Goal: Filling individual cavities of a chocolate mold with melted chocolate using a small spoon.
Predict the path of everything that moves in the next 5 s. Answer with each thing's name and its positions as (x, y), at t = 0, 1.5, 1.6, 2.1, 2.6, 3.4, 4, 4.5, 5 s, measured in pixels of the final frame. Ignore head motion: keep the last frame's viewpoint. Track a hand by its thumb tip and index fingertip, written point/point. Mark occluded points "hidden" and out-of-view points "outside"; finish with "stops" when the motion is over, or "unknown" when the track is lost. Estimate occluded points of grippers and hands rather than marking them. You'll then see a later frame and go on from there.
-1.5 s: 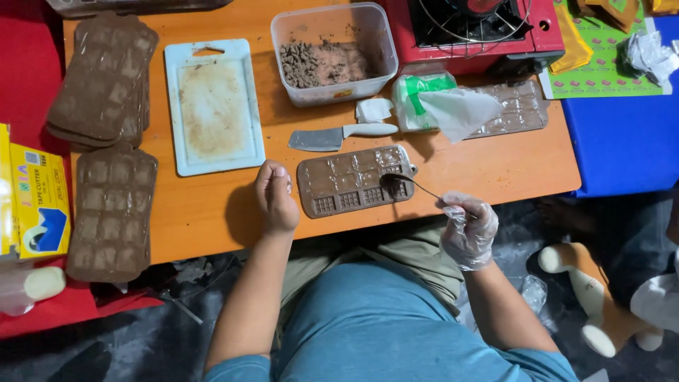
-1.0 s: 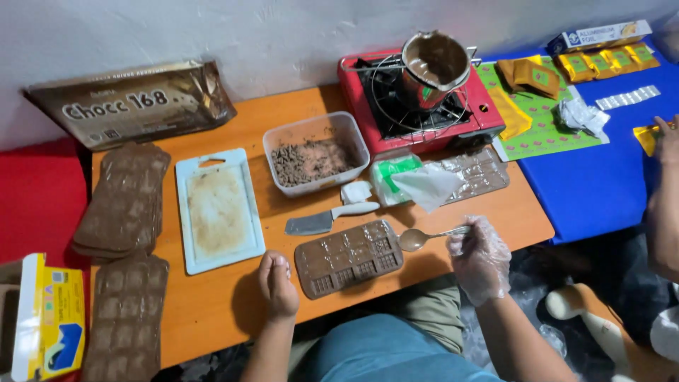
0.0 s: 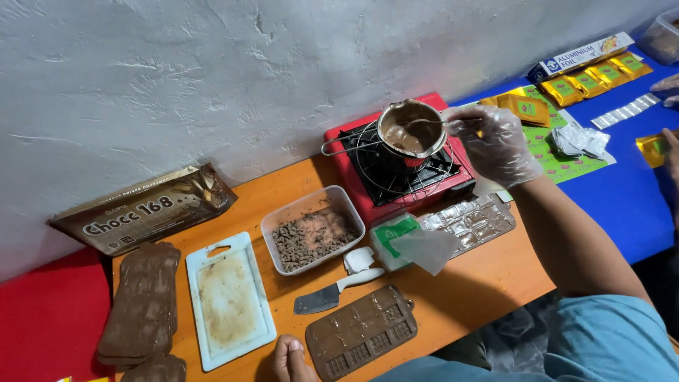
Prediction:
small metal spoon: (426, 121) (412, 131) (410, 125) (412, 130) (407, 130) (404, 126) (410, 126) (412, 134) (411, 134)
right hand: (452, 123)/(449, 120) (425, 123)/(427, 120) (424, 124)/(430, 119) (424, 119)/(429, 120) (420, 124)/(423, 122) (415, 121)/(411, 118) (420, 122)/(420, 122) (421, 124)/(421, 129) (423, 124)/(422, 129)

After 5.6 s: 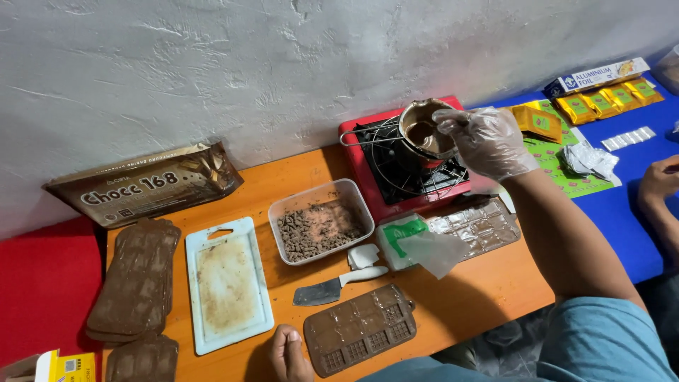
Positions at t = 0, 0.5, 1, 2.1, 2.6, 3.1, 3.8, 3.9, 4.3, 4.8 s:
small metal spoon: (431, 128) (436, 127) (440, 137) (442, 128) (436, 138) (435, 142) (438, 145) (440, 131) (445, 128) (439, 131)
right hand: (445, 124)/(441, 122) (453, 117)/(447, 120) (453, 131)/(450, 134) (460, 122)/(450, 121) (455, 136)/(445, 137) (455, 141)/(444, 138) (456, 147)/(447, 141) (470, 131)/(462, 127) (465, 124)/(461, 122) (455, 121)/(453, 122)

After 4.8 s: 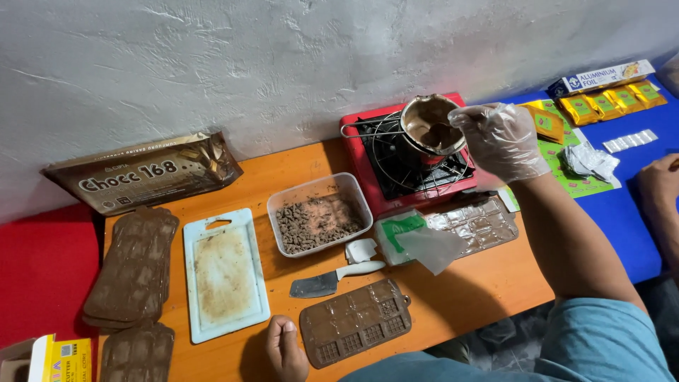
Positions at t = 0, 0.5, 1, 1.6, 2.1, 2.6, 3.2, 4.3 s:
small metal spoon: (441, 126) (444, 116) (446, 130) (464, 124) (451, 133) (467, 116) (467, 197) (414, 334)
right hand: (458, 116)/(456, 117) (463, 110)/(462, 110) (470, 117)/(463, 120) (513, 112)/(507, 118) (487, 124)/(484, 126) (513, 115)/(506, 116) (530, 198)/(518, 199) (452, 355)/(441, 350)

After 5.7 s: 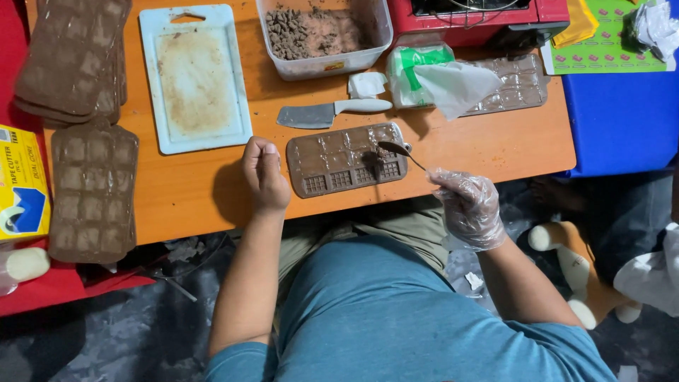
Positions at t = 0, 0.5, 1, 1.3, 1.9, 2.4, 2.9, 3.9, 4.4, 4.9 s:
small metal spoon: (410, 157) (412, 157) (414, 158) (417, 156) (423, 152) (423, 154) (419, 157) (421, 161) (414, 162) (406, 164)
right hand: (443, 184)/(432, 177) (452, 185)/(436, 175) (448, 183)/(437, 176) (453, 181)/(439, 174) (459, 177)/(446, 170) (454, 176)/(443, 172) (452, 184)/(443, 179) (450, 189)/(444, 181) (441, 188)/(439, 181) (434, 188)/(431, 181)

